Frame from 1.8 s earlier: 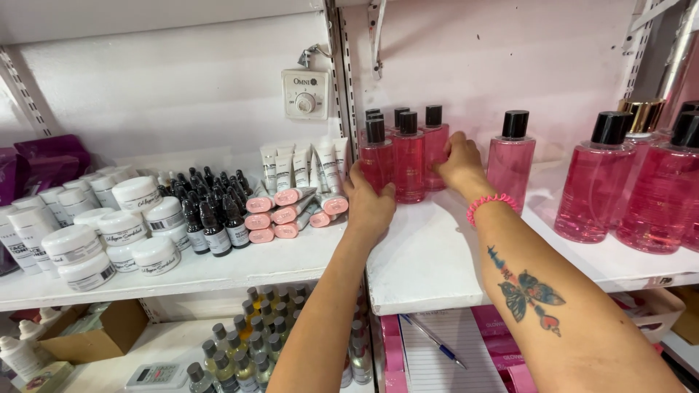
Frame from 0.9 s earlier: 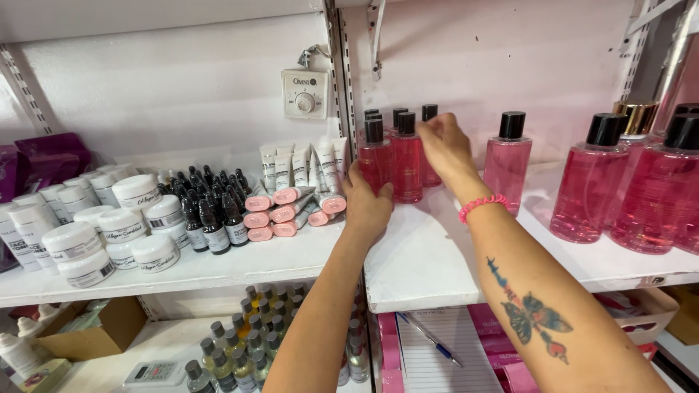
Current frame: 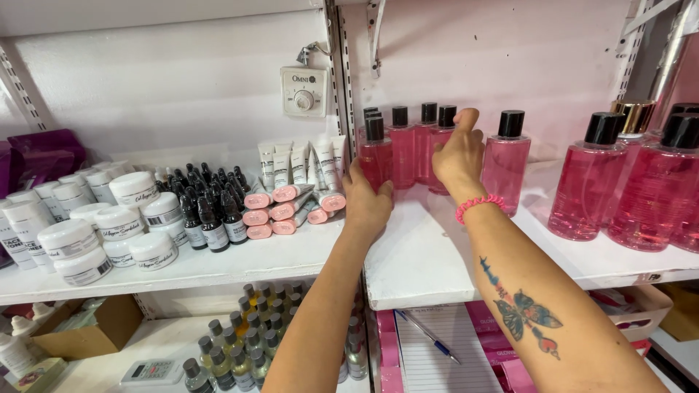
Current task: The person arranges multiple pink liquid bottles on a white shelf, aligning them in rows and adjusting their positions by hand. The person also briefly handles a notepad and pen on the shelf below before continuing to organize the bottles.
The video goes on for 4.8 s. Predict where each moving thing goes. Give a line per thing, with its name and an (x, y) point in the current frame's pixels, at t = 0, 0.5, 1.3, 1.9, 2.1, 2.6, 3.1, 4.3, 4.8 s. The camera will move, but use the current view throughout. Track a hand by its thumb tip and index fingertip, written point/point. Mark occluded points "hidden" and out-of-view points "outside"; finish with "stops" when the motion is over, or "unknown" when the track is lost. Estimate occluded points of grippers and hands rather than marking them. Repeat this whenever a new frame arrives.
pink bottle with black cap: (376, 158) (376, 159) (392, 164) (399, 166) (400, 163) (393, 162) (396, 174) stops
pink bottle with black cap: (441, 152) (452, 142) (455, 141) (457, 150) stops
pink bottle with black cap: (506, 164) (506, 164) (506, 164) (506, 164) (506, 164) (506, 164) (506, 164) (530, 186) (493, 189)
pink bottle with black cap: (587, 182) (587, 182) (587, 182) (587, 182) (587, 182) (587, 182) (566, 187) (575, 200) (575, 200)
left hand: (387, 185)/(357, 155) (388, 185)/(356, 156) (399, 188)/(370, 157) (402, 191)/(373, 158) (402, 187)/(374, 155) (418, 199)/(392, 155) (488, 222)/(468, 175) (510, 205)/(478, 174) (505, 205)/(477, 186)
right hand: (438, 148)/(461, 118) (446, 169)/(459, 126) (453, 197)/(448, 153) (450, 185)/(449, 177) (446, 177)/(446, 176) (536, 167)/(531, 154) (614, 150)/(608, 129) (585, 137)/(555, 109) (498, 161)/(480, 140)

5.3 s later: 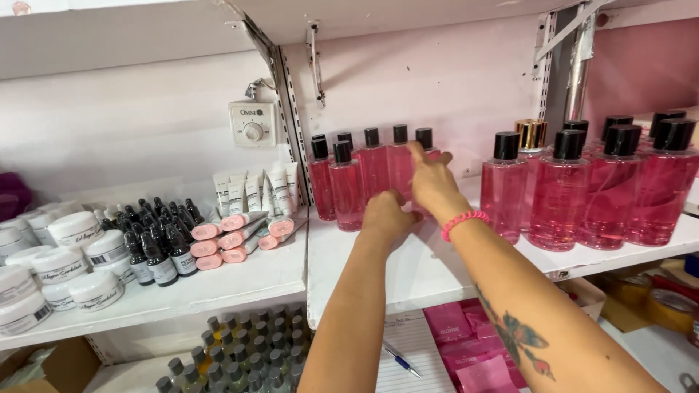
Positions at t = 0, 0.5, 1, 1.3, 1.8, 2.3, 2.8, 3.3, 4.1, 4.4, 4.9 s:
pink bottle with black cap: (347, 190) (347, 190) (347, 190) (347, 190) (347, 190) (332, 182) (371, 182) (372, 181) (390, 179) (385, 180) (393, 176)
left hand: (420, 221)/(401, 202) (406, 213)/(392, 202) (394, 206)/(386, 202) (376, 186)/(366, 186) (362, 174)/(350, 176) (359, 202)/(310, 191) (388, 211)/(351, 181) (368, 200)/(346, 185) (343, 208)/(298, 188) (334, 200)/(290, 189) (347, 198)/(297, 190)
right hand: (420, 180)/(411, 141) (426, 159)/(437, 162) (417, 200)/(425, 178) (412, 193)/(394, 169) (403, 198)/(386, 180) (408, 192)/(402, 179) (388, 181)/(377, 175) (370, 201)/(387, 173) (378, 206)/(406, 174) (378, 205)/(402, 175) (394, 198)/(402, 169)

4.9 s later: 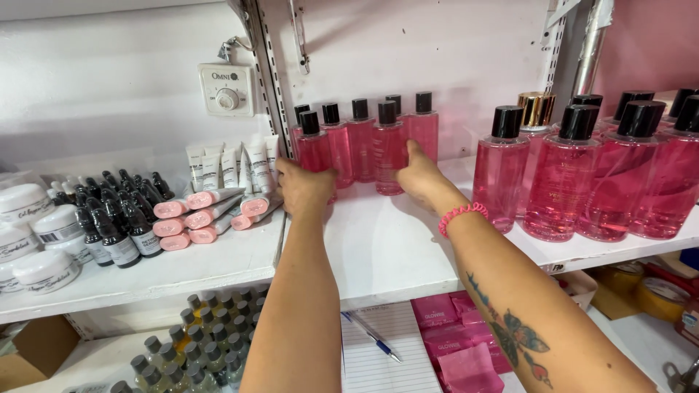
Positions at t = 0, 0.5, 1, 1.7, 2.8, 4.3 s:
pink bottle with black cap: (315, 155) (329, 142) (317, 134) stops
pink bottle with black cap: (499, 175) (499, 175) (499, 175) (461, 183) (344, 197) (344, 197)
pink bottle with black cap: (562, 180) (562, 180) (562, 180) (557, 190) (552, 191) (394, 199)
pink bottle with gold cap: (532, 144) (532, 144) (532, 144) (532, 144) (532, 144) (528, 169)
left hand: (338, 175)/(283, 164) (359, 151)/(309, 109) (375, 130)/(347, 98) (489, 203)/(445, 167) (601, 214)/(529, 168) (529, 203)/(487, 181)
right hand: (390, 176)/(400, 144) (388, 179)/(412, 146) (406, 163)/(397, 141) (567, 140)/(570, 108) (572, 155)/(580, 116) (507, 147)/(531, 110)

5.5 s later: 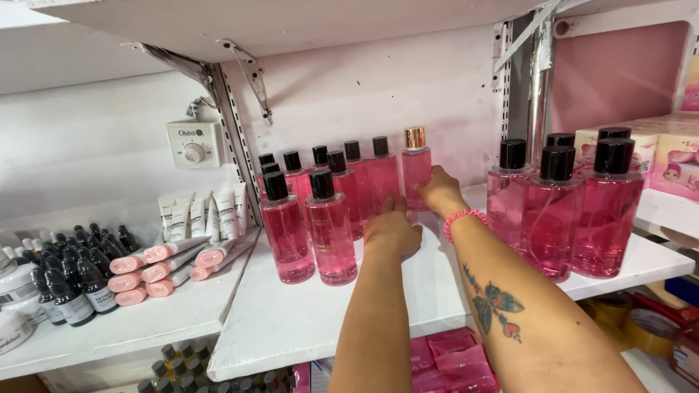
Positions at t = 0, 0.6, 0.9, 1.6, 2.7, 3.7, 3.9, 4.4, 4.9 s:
pink bottle with black cap: (507, 196) (507, 196) (507, 196) (447, 182) (442, 205) (447, 174) stops
left hand: (416, 231)/(398, 195) (412, 224)/(392, 197) (421, 226)/(395, 195) (445, 224)/(436, 198) (443, 220)/(437, 204) (445, 229)/(422, 198) (449, 234)/(423, 200) (451, 239)/(425, 204) (451, 240)/(425, 205)
right hand: (413, 187)/(428, 175) (417, 197)/(440, 173) (417, 189)/(432, 171) (431, 165)/(443, 142) (429, 197)/(466, 144) (445, 205)/(472, 186) (448, 204)/(469, 187) (448, 201)/(468, 189) (456, 192)/(457, 186)

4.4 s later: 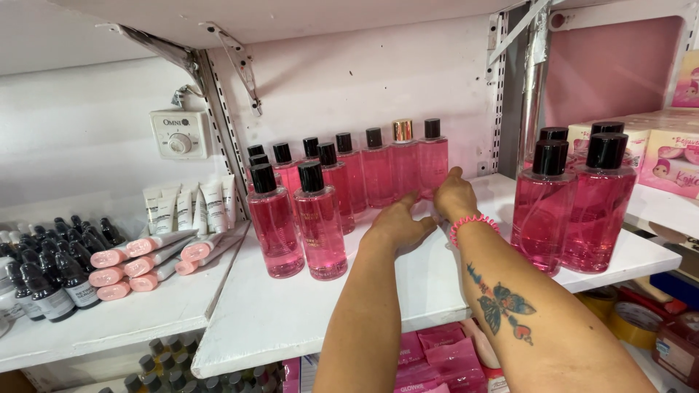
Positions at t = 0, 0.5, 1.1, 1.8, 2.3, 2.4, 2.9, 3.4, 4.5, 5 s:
pink bottle with black cap: (542, 213) (542, 213) (542, 213) (542, 213) (542, 213) (542, 213) (544, 231) (483, 216) (454, 168) (449, 158)
left hand: (438, 226)/(413, 192) (438, 228)/(413, 193) (438, 229)/(416, 191) (442, 228)/(420, 193) (499, 236)/(497, 216) (517, 247)/(509, 226) (517, 261)/(519, 237) (487, 242)/(472, 199) (445, 226)/(416, 190) (441, 223)/(413, 187)
right hand: (437, 191)/(457, 179) (445, 182)/(446, 175) (419, 189)/(451, 176) (424, 184)/(451, 170) (417, 135)/(419, 115) (478, 145)/(473, 102) (529, 156)/(529, 145) (467, 168)/(492, 143) (446, 182)/(483, 138) (446, 174)/(480, 151)

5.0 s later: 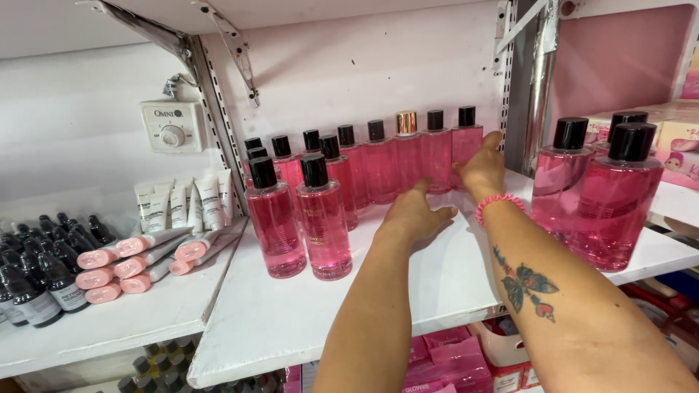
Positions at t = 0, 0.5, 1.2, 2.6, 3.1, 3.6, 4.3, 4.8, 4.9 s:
pink bottle with black cap: (559, 180) (559, 180) (562, 195) (474, 180) (505, 154) (504, 144) stops
left hand: (453, 217)/(422, 179) (455, 218)/(425, 181) (493, 224)/(471, 188) (470, 219)/(449, 189) (468, 231)/(446, 198) (467, 226)/(443, 220) (452, 226)/(435, 212) (444, 217)/(436, 207) (443, 216)/(438, 206)
right hand: (454, 165)/(490, 142) (460, 182)/(493, 140) (545, 139)/(549, 106) (463, 193)/(502, 129) (484, 170)/(535, 141) (497, 174)/(531, 153) (486, 184)/(522, 154) (488, 183)/(524, 158) (485, 181)/(519, 161)

